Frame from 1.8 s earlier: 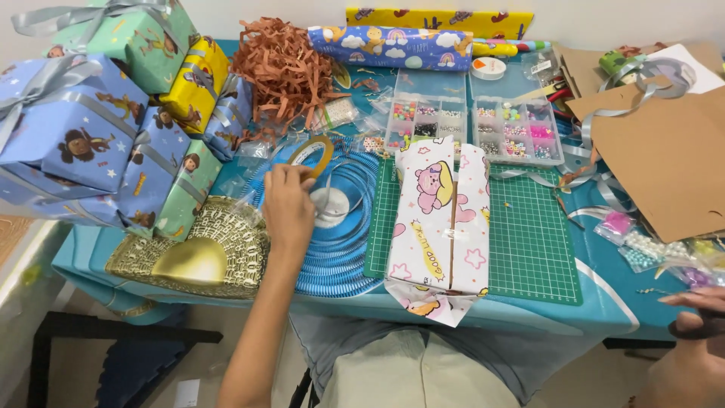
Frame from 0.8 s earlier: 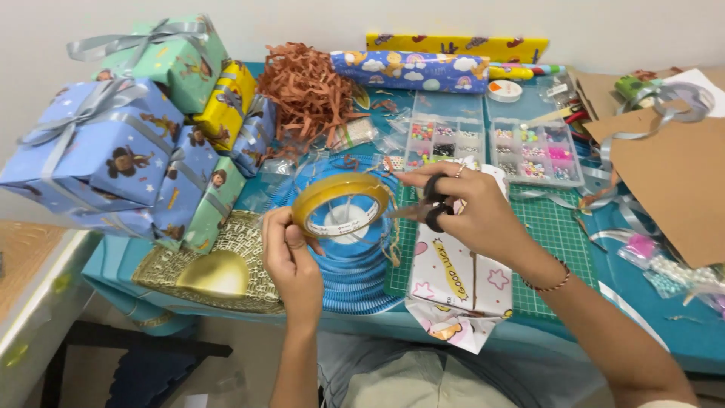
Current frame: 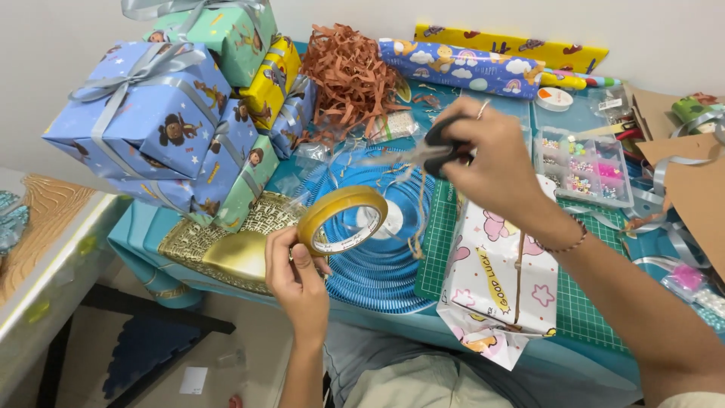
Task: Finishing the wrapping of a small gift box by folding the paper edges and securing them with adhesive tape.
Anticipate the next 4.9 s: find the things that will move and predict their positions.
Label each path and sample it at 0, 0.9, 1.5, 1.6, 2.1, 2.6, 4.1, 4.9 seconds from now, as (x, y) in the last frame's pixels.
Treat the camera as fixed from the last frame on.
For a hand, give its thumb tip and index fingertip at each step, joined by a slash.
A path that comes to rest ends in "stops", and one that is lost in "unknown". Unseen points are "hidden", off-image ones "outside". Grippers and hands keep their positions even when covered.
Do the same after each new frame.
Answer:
roll of clear yellowish tape: (342, 220) (515, 295) (541, 298) (544, 297) (550, 292) (551, 301) (556, 300) (559, 296)
black-handled scissors: (428, 152) (663, 380) (606, 401) (613, 404) (593, 397) (614, 405) stops
left hand: (299, 244)/(314, 238) (449, 276)/(448, 251) (561, 348)/(538, 321) (561, 342)/(540, 324) (535, 319)/(523, 322) (556, 336)/(535, 324) (541, 353)/(517, 311) (558, 310)/(557, 302)
right hand: (448, 158)/(432, 148) (557, 347)/(526, 332) (532, 355)/(550, 335) (537, 352)/(553, 337) (544, 344)/(556, 325) (555, 352)/(557, 333) (564, 352)/(560, 335) (565, 346)/(565, 327)

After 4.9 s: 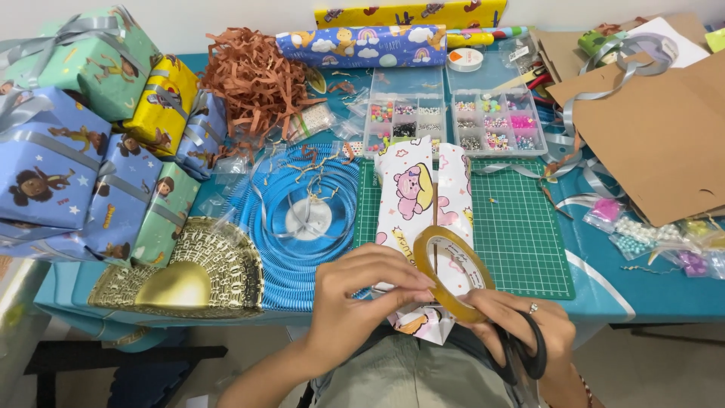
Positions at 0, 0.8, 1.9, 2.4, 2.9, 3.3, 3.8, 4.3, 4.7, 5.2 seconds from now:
roll of clear yellowish tape: (453, 273) (489, 256) (513, 268) (534, 244) (520, 223) (545, 258) stops
black-handled scissors: (520, 363) (619, 305) (609, 270) (617, 230) (599, 209) (578, 207) (620, 221) (597, 228) stops
cut strip of clear tape: hidden hidden hidden hidden hidden (564, 145) (444, 255) (430, 298) hidden hidden
left hand: (432, 294)/(429, 286) (514, 236)/(508, 235) (579, 246)/(555, 258) (582, 214)/(568, 221) (565, 182)/(552, 186) (565, 132)/(564, 144) (445, 246)/(441, 281) (434, 286)/(414, 301) (458, 355)/(418, 324) (376, 353)/(365, 329)
right hand: (472, 318)/(471, 300) (566, 293)/(573, 290) (573, 296)/(658, 307) (613, 248)/(675, 259) (581, 222)/(647, 236) (568, 229)/(610, 234) (602, 237)/(606, 192) (615, 218)/(621, 218) (469, 328)/(456, 328) outside

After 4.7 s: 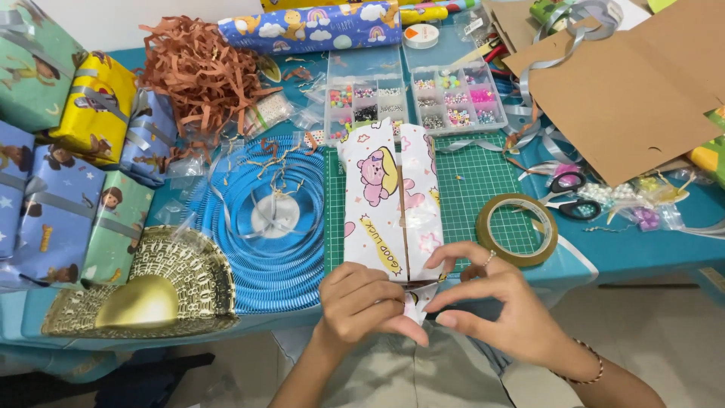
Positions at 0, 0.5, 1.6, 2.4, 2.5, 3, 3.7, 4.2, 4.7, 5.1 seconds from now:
cut strip of clear tape: hidden hidden hidden hidden (412, 392) (450, 322) (432, 306) (411, 278) (408, 277) hidden
left hand: (430, 341)/(389, 314) (346, 351)/(336, 327) (364, 378)/(347, 342) (410, 405)/(372, 350) (412, 395)/(375, 346) (402, 321)/(395, 308) (400, 277)/(391, 276) (397, 274)/(392, 250) (397, 281)/(391, 255) (386, 270)/(378, 235)
right hand: (439, 312)/(428, 313) outside outside (430, 358)/(415, 365) (412, 375)/(412, 375) (459, 318)/(454, 320) (441, 304)/(439, 298) (414, 280)/(416, 274) (412, 276)/(416, 275) (407, 278)/(413, 276)

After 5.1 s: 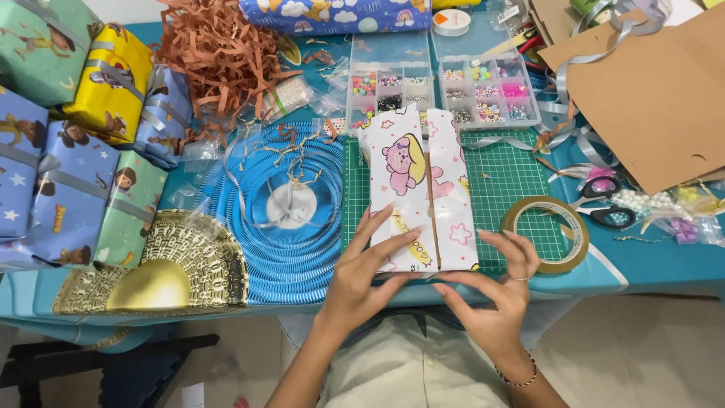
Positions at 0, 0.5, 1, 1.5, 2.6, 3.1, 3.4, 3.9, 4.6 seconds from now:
left hand: (416, 269)/(411, 233) (422, 268)/(410, 235) (420, 267)/(411, 238) (422, 261)/(410, 235) (422, 263)/(407, 237) (440, 291)/(427, 279) (438, 282)/(429, 275) (438, 280)/(434, 270) (431, 286)/(417, 277)
right hand: (437, 279)/(443, 277) (435, 276)/(441, 275) (435, 266)/(441, 269) (432, 267)/(439, 274) (428, 280)/(437, 284) (439, 279)/(451, 290) (440, 280)/(452, 291) (438, 282)/(450, 293) (460, 274)/(459, 270)

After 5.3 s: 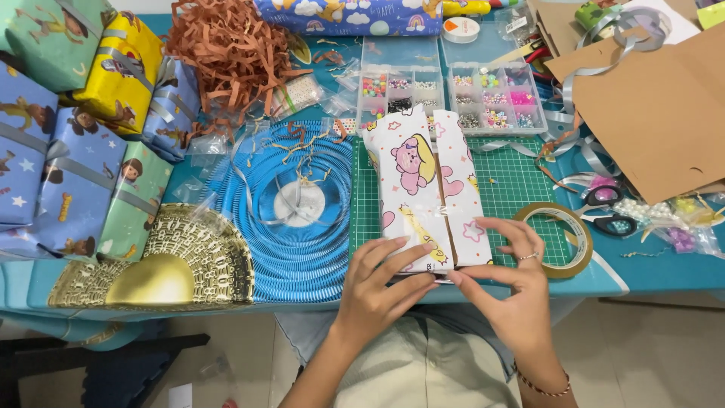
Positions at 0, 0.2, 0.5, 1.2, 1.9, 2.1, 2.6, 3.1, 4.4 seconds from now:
gift box in white pink-bear paper: (427, 196) (427, 196) (426, 197) (426, 195) (429, 194) (427, 193) (427, 194) (428, 195) (457, 202)
left hand: (435, 281)/(429, 277) (436, 277)/(428, 278) (436, 275)/(427, 278) (430, 265)/(421, 250) (430, 263)/(422, 249) (431, 266)/(424, 251) (434, 262)/(425, 251) (418, 269)/(414, 258) (418, 283)/(399, 214)
right hand: (454, 272)/(452, 274) (452, 274)/(450, 275) (451, 275)/(448, 274) (451, 275)/(451, 276) (451, 265)/(457, 274) (453, 262)/(465, 277) (452, 266)/(462, 278) (472, 269)/(480, 290) (486, 265)/(509, 237)

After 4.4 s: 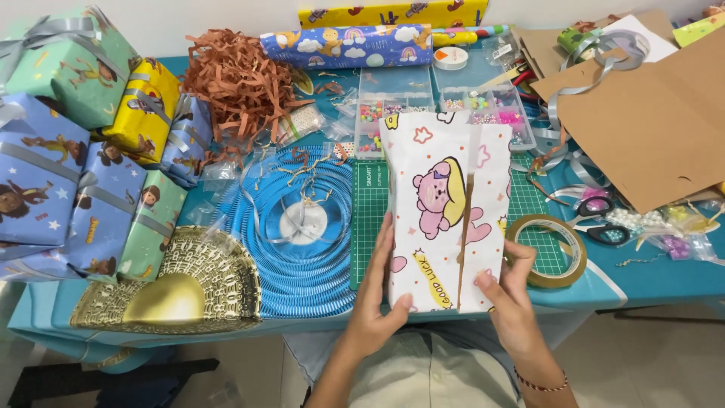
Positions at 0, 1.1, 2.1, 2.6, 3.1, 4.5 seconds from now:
gift box in white pink-bear paper: (446, 215) (427, 288) (410, 267) (416, 256) (416, 253) (410, 246)
left hand: (410, 291)/(391, 227) (495, 370)/(444, 275) (286, 332)/(302, 282) (386, 280)/(407, 261) (405, 287)/(419, 261) (399, 288)/(365, 238)
right hand: (479, 274)/(500, 247) (554, 264)/(450, 215) (456, 274)/(460, 262) (466, 286)/(439, 252) (446, 287)/(429, 256) (420, 295)/(403, 269)

